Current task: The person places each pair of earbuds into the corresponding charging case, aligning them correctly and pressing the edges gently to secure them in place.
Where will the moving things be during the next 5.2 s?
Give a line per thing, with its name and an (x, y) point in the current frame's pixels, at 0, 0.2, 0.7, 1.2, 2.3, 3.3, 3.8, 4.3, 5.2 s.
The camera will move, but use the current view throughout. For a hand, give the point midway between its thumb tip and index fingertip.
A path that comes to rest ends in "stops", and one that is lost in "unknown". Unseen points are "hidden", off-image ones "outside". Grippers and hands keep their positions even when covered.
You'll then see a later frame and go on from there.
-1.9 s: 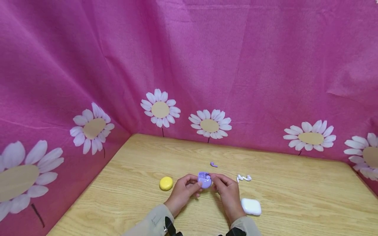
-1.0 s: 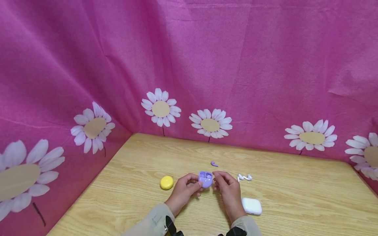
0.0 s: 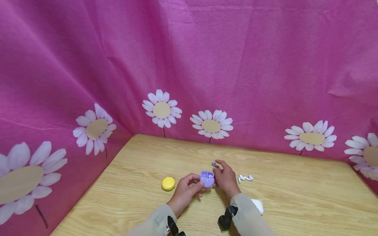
purple earbud: (215, 165) (215, 164) (215, 168) (213, 171) hidden (219, 171) (213, 169) (208, 173) (205, 174)
right hand: (216, 162) (215, 162) (214, 165) (214, 169) (215, 176) (219, 166) (215, 165) (210, 169) (209, 171)

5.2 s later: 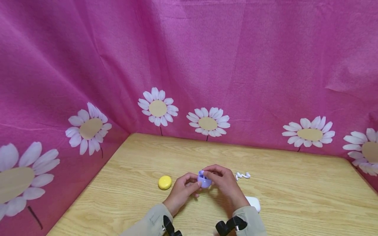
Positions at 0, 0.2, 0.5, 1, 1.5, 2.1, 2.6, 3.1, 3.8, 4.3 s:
right hand: (205, 169) (205, 169) (204, 169) (204, 171) (205, 172) (205, 169) (209, 164) (216, 169) (213, 178) (212, 180)

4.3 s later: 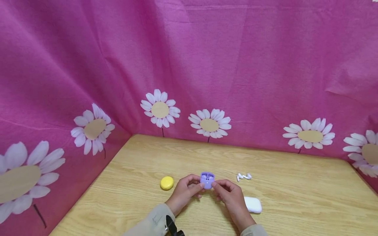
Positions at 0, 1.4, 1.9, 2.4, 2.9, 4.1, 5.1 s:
right hand: (214, 180) (213, 186) (214, 186) (214, 185) (214, 185) (213, 182) (227, 181)

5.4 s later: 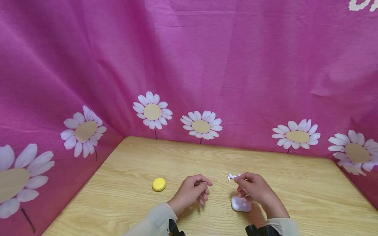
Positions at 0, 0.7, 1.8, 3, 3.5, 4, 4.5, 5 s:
white earbud charging case: (241, 204) (241, 204) (242, 202) (234, 189) stops
left hand: (212, 183) (230, 194) (233, 194) (230, 183) stops
right hand: (235, 179) (249, 191) (246, 194) (238, 184) stops

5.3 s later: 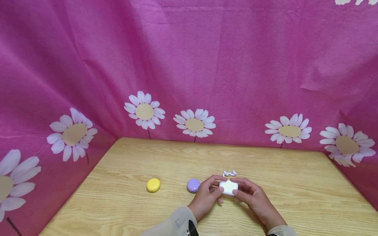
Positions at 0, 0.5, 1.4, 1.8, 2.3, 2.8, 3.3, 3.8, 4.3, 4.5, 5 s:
right hand: (232, 182) (232, 181) (232, 182) (232, 181) (232, 181) (232, 180) (233, 180) (233, 181) (233, 181) (234, 180) (241, 175)

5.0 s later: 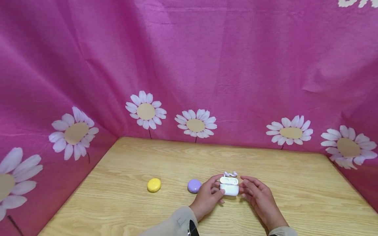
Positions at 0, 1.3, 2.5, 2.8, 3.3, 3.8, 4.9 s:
right hand: (242, 176) (236, 170) (239, 171) (240, 169) (238, 168) (239, 166) (236, 173)

